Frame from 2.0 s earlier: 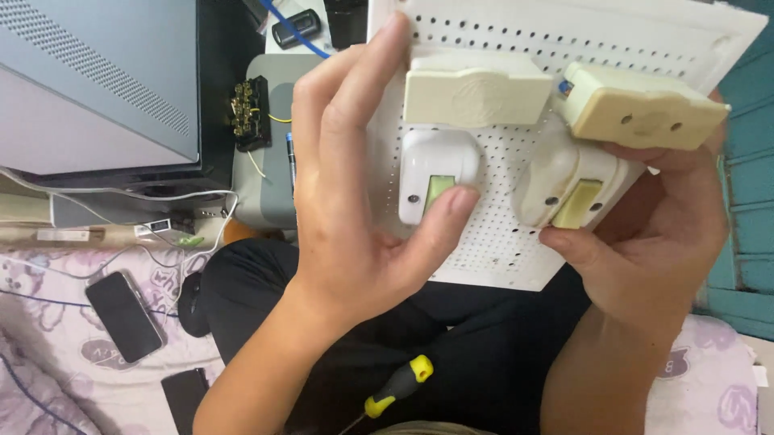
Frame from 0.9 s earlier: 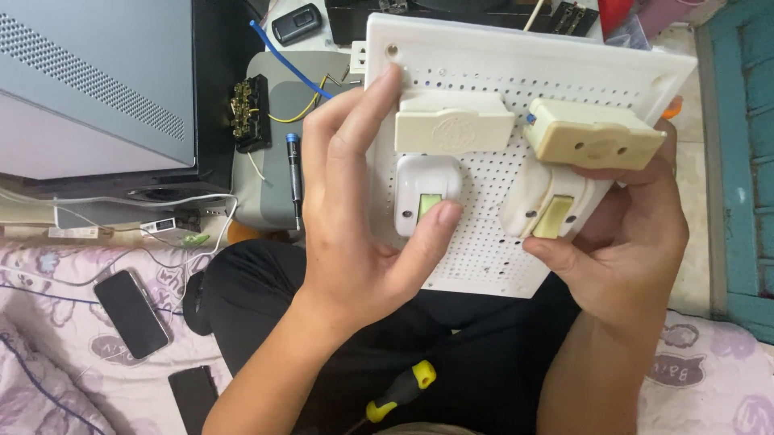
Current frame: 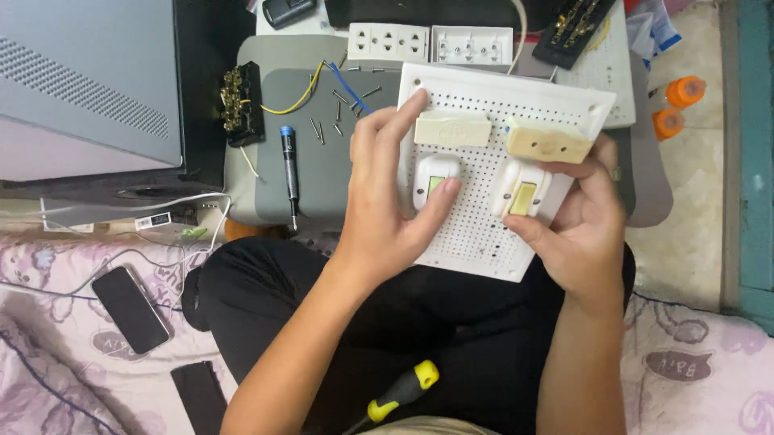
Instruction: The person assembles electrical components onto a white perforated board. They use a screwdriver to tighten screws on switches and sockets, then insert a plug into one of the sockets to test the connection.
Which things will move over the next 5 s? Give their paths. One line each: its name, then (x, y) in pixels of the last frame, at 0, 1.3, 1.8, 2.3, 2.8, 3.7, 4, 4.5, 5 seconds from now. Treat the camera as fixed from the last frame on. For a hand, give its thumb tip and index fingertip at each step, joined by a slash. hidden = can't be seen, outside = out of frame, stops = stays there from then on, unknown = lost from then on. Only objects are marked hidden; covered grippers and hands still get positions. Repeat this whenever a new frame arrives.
small metal screw: (314, 128) (314, 128) (327, 149) (339, 169) (351, 189) (504, 172) (507, 171) (513, 170) (514, 175)
right hand: (508, 214)/(541, 169) (502, 197)/(531, 158) (502, 202)/(529, 162) stops

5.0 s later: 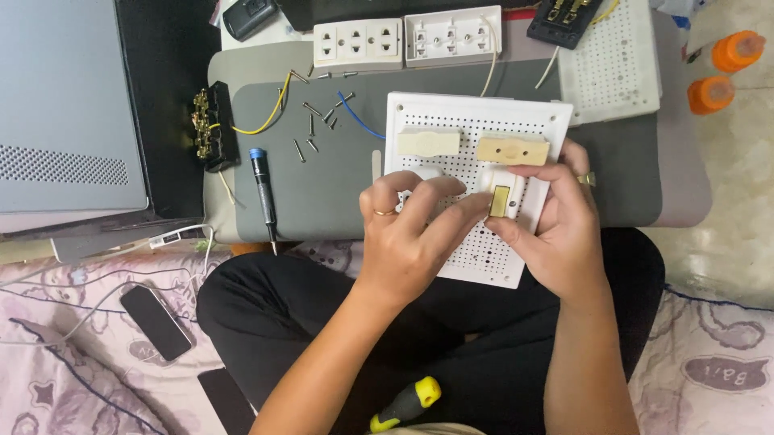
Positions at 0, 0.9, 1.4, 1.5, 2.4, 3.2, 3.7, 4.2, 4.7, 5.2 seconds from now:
thin black screwdriver with blue cap: (264, 198) (264, 198) (263, 195) (266, 195) (473, 215) (470, 224) (483, 246) (494, 236) (494, 242) (475, 233)
left hand: (479, 198)/(482, 197) (483, 203)/(481, 196) (275, 202)/(255, 184) (271, 202)/(255, 181) (471, 221)/(449, 208) (470, 227)/(458, 226) (470, 241)/(487, 276) (477, 238)/(506, 258) (490, 244)/(513, 262) (471, 236)/(463, 246)

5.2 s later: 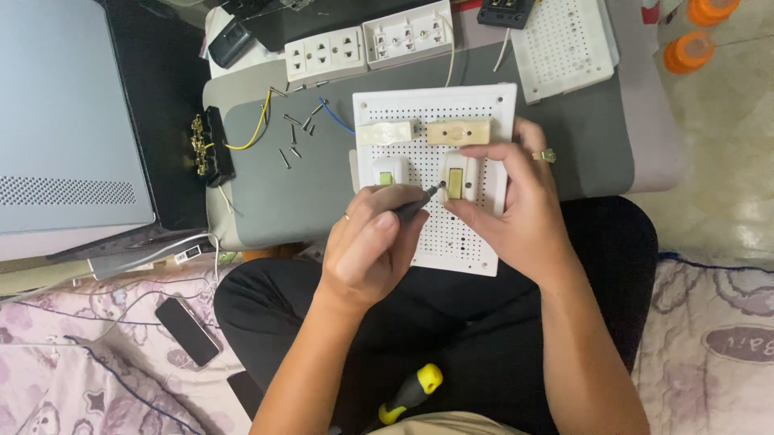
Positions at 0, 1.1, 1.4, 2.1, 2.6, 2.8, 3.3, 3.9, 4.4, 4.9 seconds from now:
white perforated board: (435, 178) (413, 191) (413, 190) (413, 193) (413, 194) stops
white switch with yellow rocker: (458, 179) (431, 210) (432, 210) (432, 211) (432, 214) (434, 212) stops
thin black screwdriver with blue cap: (410, 209) (362, 254) (367, 253) (369, 256) (372, 254) (391, 240) stops
small metal screw: (441, 185) (412, 217) (413, 217) (413, 219) (413, 220) (415, 219) stops
left hand: (417, 215)/(388, 219) (362, 268)/(361, 250) (362, 262)/(366, 247) (367, 264)/(368, 241) (372, 264)/(369, 244) (371, 262)/(373, 248) (369, 259)/(372, 248) (372, 263)/(375, 244) (382, 259)/(381, 243) (386, 248)/(373, 241)
right hand: (446, 203)/(464, 155) (426, 232)/(438, 190) (426, 233)/(441, 190) (426, 235)/(439, 190) (427, 232)/(435, 193) (428, 231)/(438, 189) (430, 232)/(438, 190) (431, 232)/(439, 188) (434, 232)/(439, 191) (437, 228)/(440, 187)

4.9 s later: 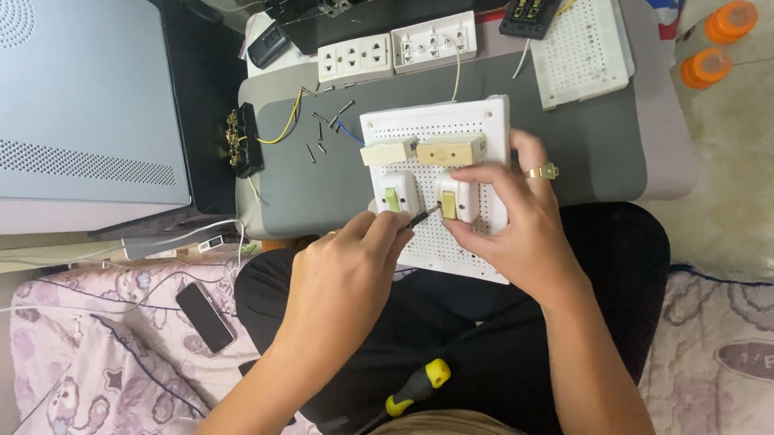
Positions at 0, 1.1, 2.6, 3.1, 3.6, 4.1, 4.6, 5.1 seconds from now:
white perforated board: (438, 185) (443, 189) (446, 188) (423, 197) (417, 214) (403, 223) (427, 218) (444, 198)
white switch with yellow rocker: (455, 199) (459, 200) (459, 196) (440, 240) (425, 262) (430, 264) (435, 267) (447, 258)
thin black screwdriver with blue cap: (414, 221) (424, 216) (434, 207) (406, 258) (400, 277) (394, 290) (391, 288) (397, 270)
small metal screw: (438, 207) (441, 205) (442, 201) (424, 246) (414, 270) (416, 272) (419, 273) hidden
left hand: (404, 232)/(393, 225) (381, 248)/(410, 224) (379, 224)/(401, 232) (397, 276)/(394, 263) (391, 290)/(395, 276) (392, 294)/(392, 280) (399, 290)/(401, 260) (404, 275)/(418, 241)
right hand: (453, 217)/(458, 177) (454, 217)/(461, 177) (455, 216)/(459, 172) (442, 250)/(442, 236) (441, 263)/(433, 257) (421, 298)/(471, 230) (442, 271)/(439, 269) (457, 280)/(468, 260)

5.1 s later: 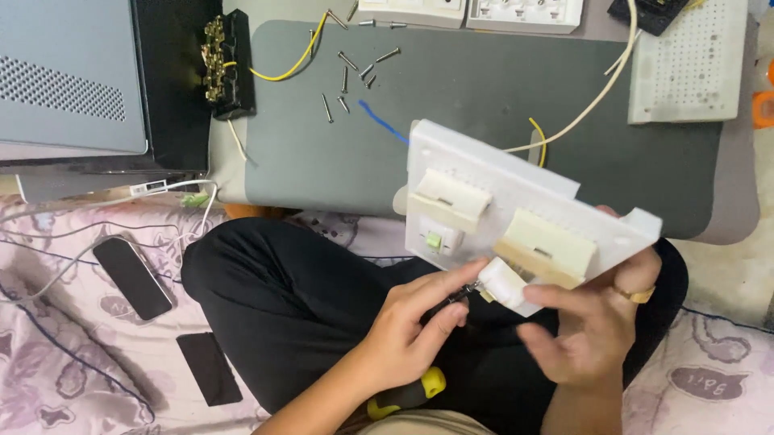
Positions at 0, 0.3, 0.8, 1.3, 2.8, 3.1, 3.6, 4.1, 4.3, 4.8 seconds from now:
white perforated board: (514, 211) (518, 219) (512, 206) (503, 206) (497, 200) (496, 200) (495, 200) (490, 196) stops
white switch with yellow rocker: (505, 286) (505, 289) (509, 254) (535, 231) (555, 186) (553, 183) (547, 186) (537, 187) stops
thin black screwdriver with blue cap: (452, 297) (461, 301) (466, 274) (479, 272) (459, 183) (458, 185) (463, 188) (470, 191) stops
small metal screw: hidden hidden hidden (503, 241) (489, 171) (488, 173) (493, 177) (502, 180) stops
left hand: (463, 307)/(482, 264) (461, 305)/(480, 268) (471, 288)/(483, 240) (492, 282)/(499, 212) (481, 220)/(461, 163) (484, 219)/(461, 164) (483, 220)/(461, 165) (481, 225)/(460, 167) stops
right hand: (518, 317)/(533, 294) (550, 287)/(572, 284) (526, 285)/(556, 233) (511, 237)/(537, 203) (538, 209)/(566, 176) (544, 205)/(568, 172) (537, 212)/(558, 180) (531, 215)/(553, 184) (530, 214)/(550, 185) (521, 214)/(543, 188)

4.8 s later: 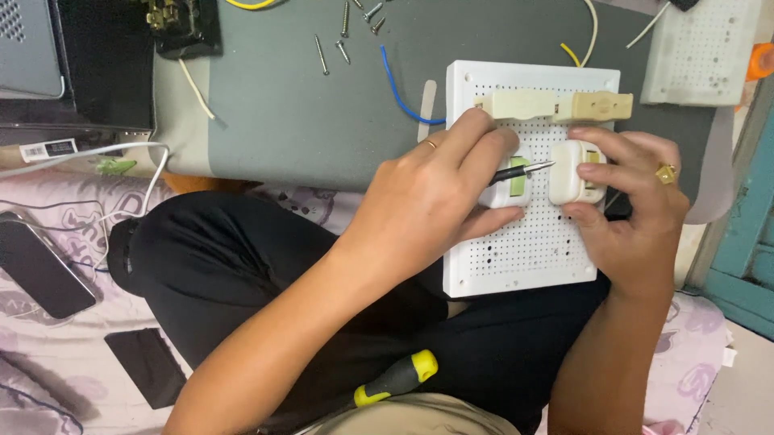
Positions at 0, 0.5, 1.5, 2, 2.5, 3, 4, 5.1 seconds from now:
white perforated board: (528, 178) (540, 176) (571, 190) (568, 190) (568, 190) (574, 196) (566, 200) (564, 203)
white switch with yellow rocker: (577, 173) (578, 180) (592, 191) (588, 192) (588, 194) (593, 197) hidden (590, 206)
thin black screwdriver with blue cap: (507, 174) (483, 175) (610, 216) (605, 212) (609, 214) (615, 205) hidden hidden
small metal screw: (547, 163) (513, 164) (635, 210) (629, 206) (632, 209) (621, 206) hidden hidden
left hand: (509, 210)/(501, 147) (512, 210)/(505, 150) (589, 223)/(577, 228) (583, 221)/(572, 223) (591, 221)/(575, 225) (546, 217)/(572, 243) (577, 197)/(578, 245) (537, 190)/(553, 244)
right hand: (563, 202)/(586, 172) (546, 202)/(589, 169) (561, 220)/(604, 175) (561, 219)/(598, 174) (562, 220)/(597, 179) (566, 217)/(605, 185) (569, 212)/(603, 181) (560, 221)/(604, 191)

